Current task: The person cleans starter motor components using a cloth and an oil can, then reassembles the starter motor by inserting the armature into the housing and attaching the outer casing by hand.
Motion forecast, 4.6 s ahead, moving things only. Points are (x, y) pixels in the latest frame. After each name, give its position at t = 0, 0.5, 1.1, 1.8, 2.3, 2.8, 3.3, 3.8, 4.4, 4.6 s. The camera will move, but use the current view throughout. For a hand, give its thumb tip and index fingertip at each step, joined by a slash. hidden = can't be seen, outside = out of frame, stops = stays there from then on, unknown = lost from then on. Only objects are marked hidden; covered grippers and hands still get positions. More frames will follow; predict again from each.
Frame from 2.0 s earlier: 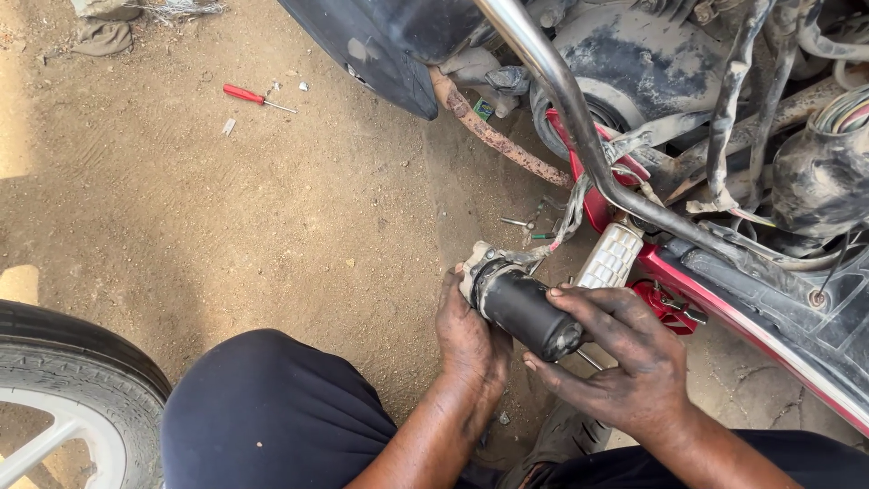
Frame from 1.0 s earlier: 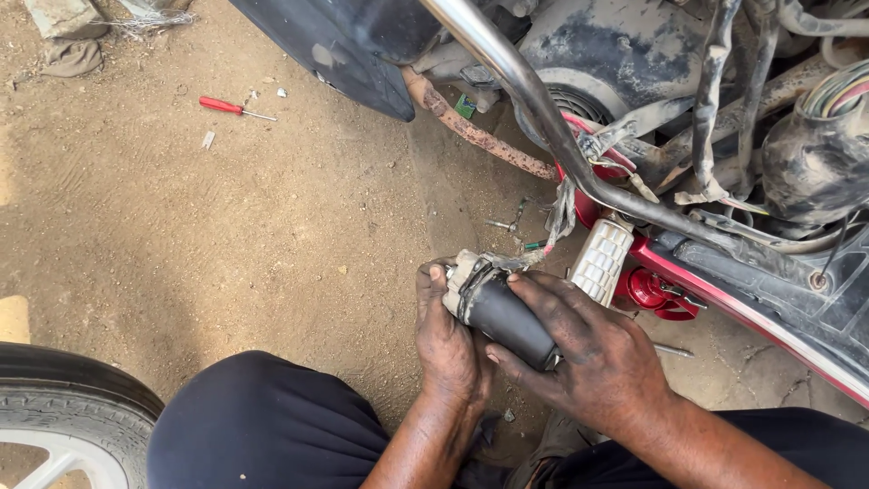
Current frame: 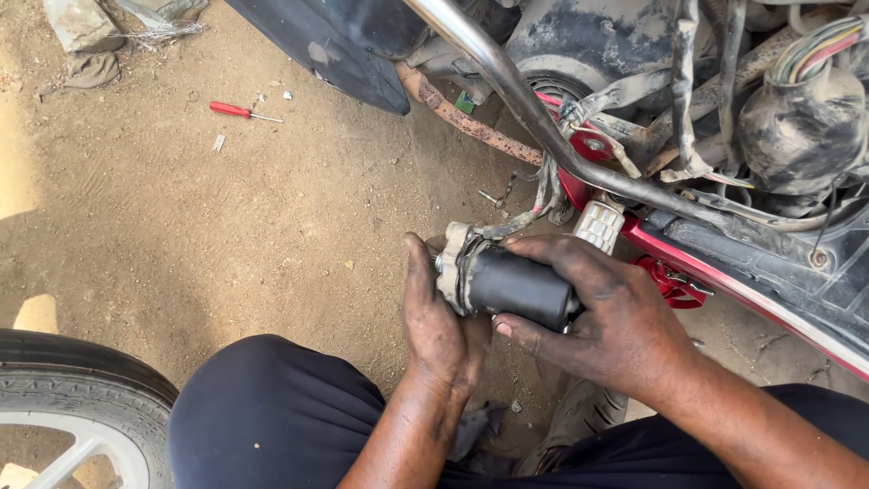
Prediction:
black cylindrical starter motor: (505, 281) (488, 280) (474, 292) (437, 265) (465, 266) (467, 272) (471, 271) (475, 267) (503, 265) (518, 274)
left hand: (408, 245)/(457, 235) (424, 245)/(449, 237) (409, 256)/(462, 244) (386, 228)/(465, 228) (398, 233)/(473, 224) (409, 261)/(459, 242) (429, 268)/(455, 251) (413, 268)/(451, 247) (414, 250)/(434, 231) (422, 251)/(439, 241)
right hand: (502, 330)/(519, 241) (483, 328)/(507, 245) (492, 380)/(514, 256) (558, 298)/(556, 233) (520, 328)/(517, 232) (487, 321)/(474, 233) (488, 325)/(487, 235) (486, 326)/(497, 238) (518, 331)/(557, 242) (536, 337)/(578, 253)

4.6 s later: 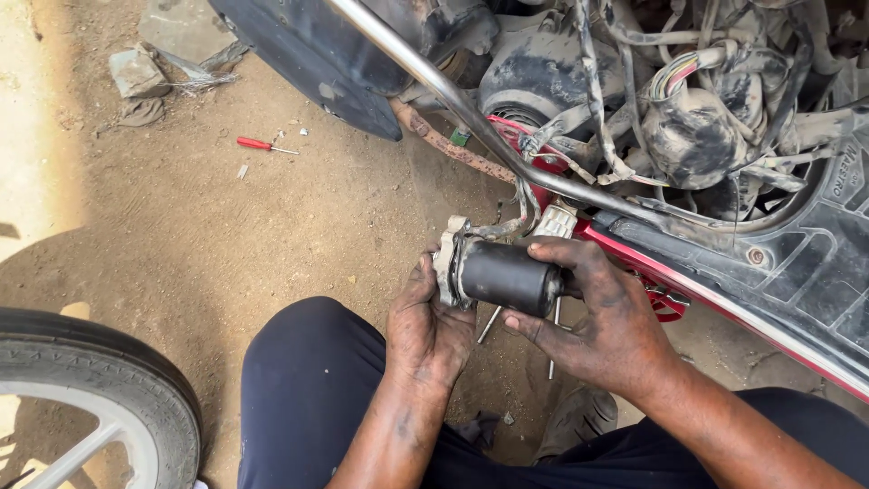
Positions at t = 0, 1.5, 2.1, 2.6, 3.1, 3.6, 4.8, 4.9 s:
black cylindrical starter motor: (497, 273) (495, 300) (486, 298) (469, 292) (441, 289) (428, 294) (453, 292) (456, 299)
left hand: (419, 257)/(433, 249) (411, 280)/(432, 269) (418, 288)/(441, 274) (415, 284)/(442, 265) (415, 278)/(444, 260) (381, 263)/(421, 262) (412, 265)/(439, 270) (416, 266)/(443, 269)
right hand: (510, 324)/(539, 249) (538, 348)/(529, 318) (508, 348)/(491, 312) (488, 349)/(492, 264) (512, 337)/(513, 248) (473, 329)/(478, 238) (453, 337)/(476, 271) (456, 335)/(478, 271)

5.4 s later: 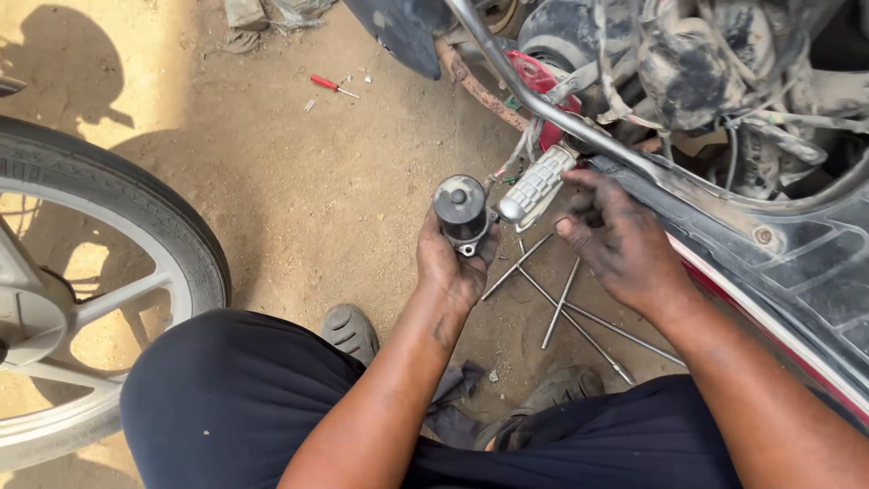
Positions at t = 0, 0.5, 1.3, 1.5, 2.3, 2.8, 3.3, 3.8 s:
black cylindrical starter motor: (462, 212) (460, 201) (452, 216) (456, 216) (467, 158) (468, 173) (483, 183) (479, 186)
small metal screw: hidden hidden hidden hidden (569, 269) (581, 161) (511, 120) (455, 158)
left hand: (429, 202)/(466, 193) (426, 192)/(461, 186) (426, 186)/(452, 194) (430, 190)/(456, 197) (432, 167)/(468, 163) (425, 151)/(442, 149) (429, 155)/(448, 156) (429, 159)/(460, 150)
right hand: (553, 228)/(566, 179) (574, 268)/(584, 248) (478, 286)/(484, 270) (475, 265)/(483, 269) (575, 282)/(571, 264) (583, 171)/(597, 162) (517, 133)/(510, 114) (464, 169)/(466, 153)

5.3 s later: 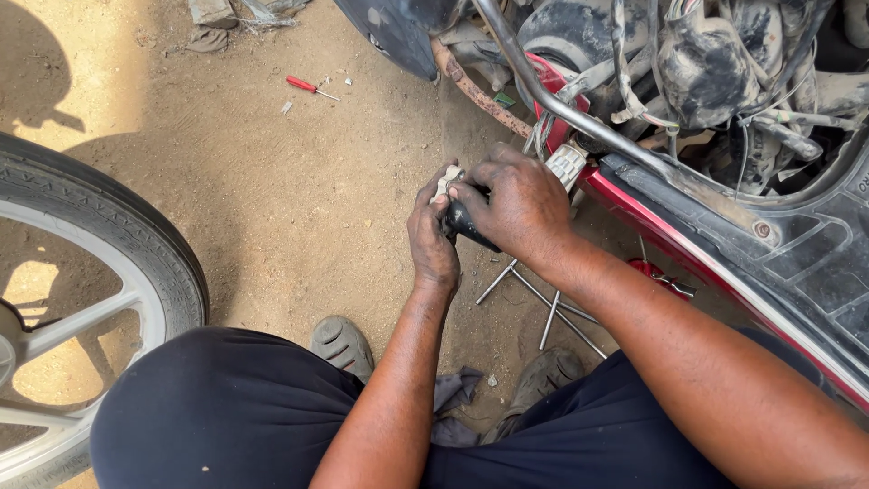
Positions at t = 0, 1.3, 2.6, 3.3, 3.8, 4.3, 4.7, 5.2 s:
black cylindrical starter motor: (466, 215) (465, 219) (460, 217) (470, 217) (455, 195) (456, 201) (454, 199) (452, 215)
left hand: (438, 200)/(448, 166) (438, 202)/(447, 166) (439, 200)/(447, 168) (434, 197)/(438, 171) (416, 194)/(436, 187) (418, 194)/(435, 186) (420, 198)/(445, 192) (416, 210)/(448, 203)
right hand: (457, 196)/(473, 192) (454, 199)/(472, 184) (458, 193)/(477, 190) (465, 176)/(482, 174) (537, 227)/(532, 224) (512, 198)/(517, 198) (501, 230)/(501, 224) (475, 293)/(479, 282)

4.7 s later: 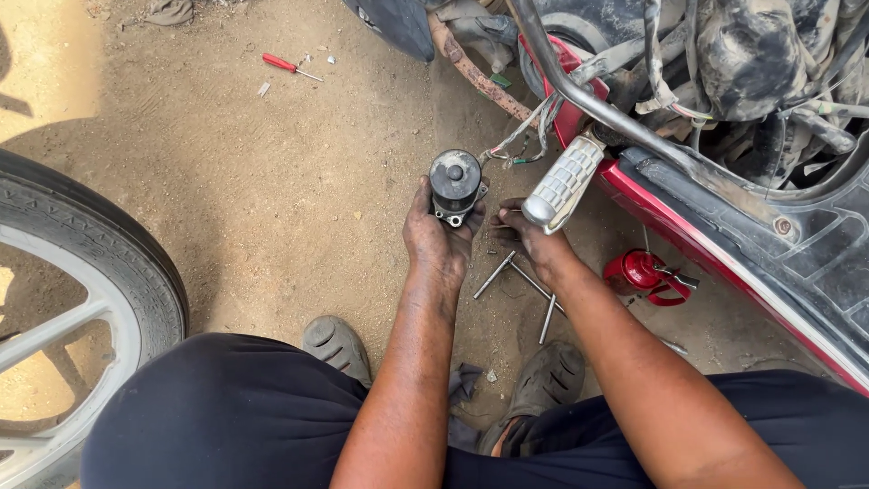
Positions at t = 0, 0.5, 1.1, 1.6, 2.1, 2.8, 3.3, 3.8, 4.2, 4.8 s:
black cylindrical starter motor: (456, 185) (455, 202) (455, 209) (465, 185) (476, 183) (468, 181) (467, 179) (468, 178) (475, 182) (470, 184)
left hand: (420, 185)/(446, 177) (417, 198)/(450, 189) (426, 209)/(450, 196) (439, 190)/(446, 168) (507, 219)/(450, 155) (504, 218)/(449, 164) (508, 215)/(451, 166) (508, 211)/(455, 166) (513, 213)/(453, 161) (499, 205)/(445, 154)
right hand: (503, 215)/(503, 208) (475, 278)/(478, 267) (465, 282)/(467, 278) (488, 226)/(487, 218) (502, 215)/(503, 209) (520, 215)/(514, 204) (518, 216)/(516, 204) (511, 216)/(512, 202) (500, 225)/(505, 210) (514, 166)/(532, 160)

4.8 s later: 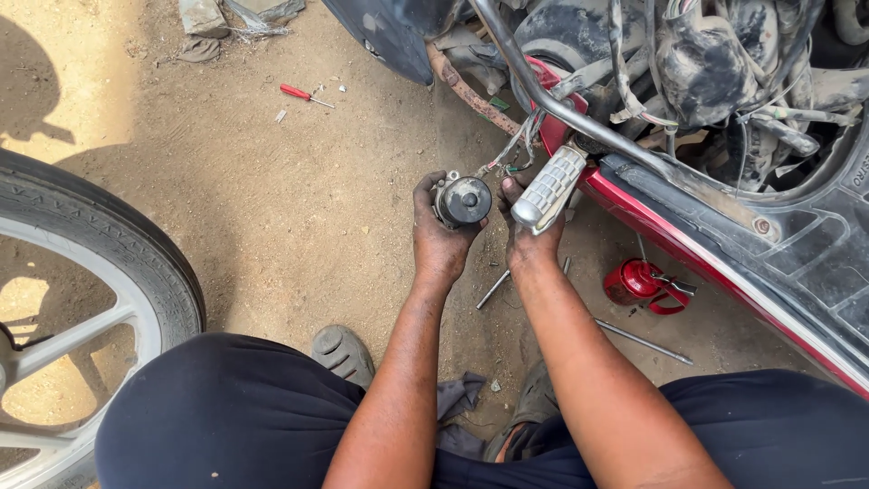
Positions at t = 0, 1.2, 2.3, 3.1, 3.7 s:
black cylindrical starter motor: (463, 202) (467, 213) (453, 215) (463, 206) (460, 221)
left hand: (490, 221)/(440, 175) (495, 230)/(444, 186) (475, 220)/(418, 190) (478, 228)/(424, 190) (459, 193)/(445, 179)
right hand: (505, 185)/(522, 180) (505, 174)/(509, 171) (478, 195)/(484, 186) (476, 178)/(467, 175) (471, 196)/(468, 189)

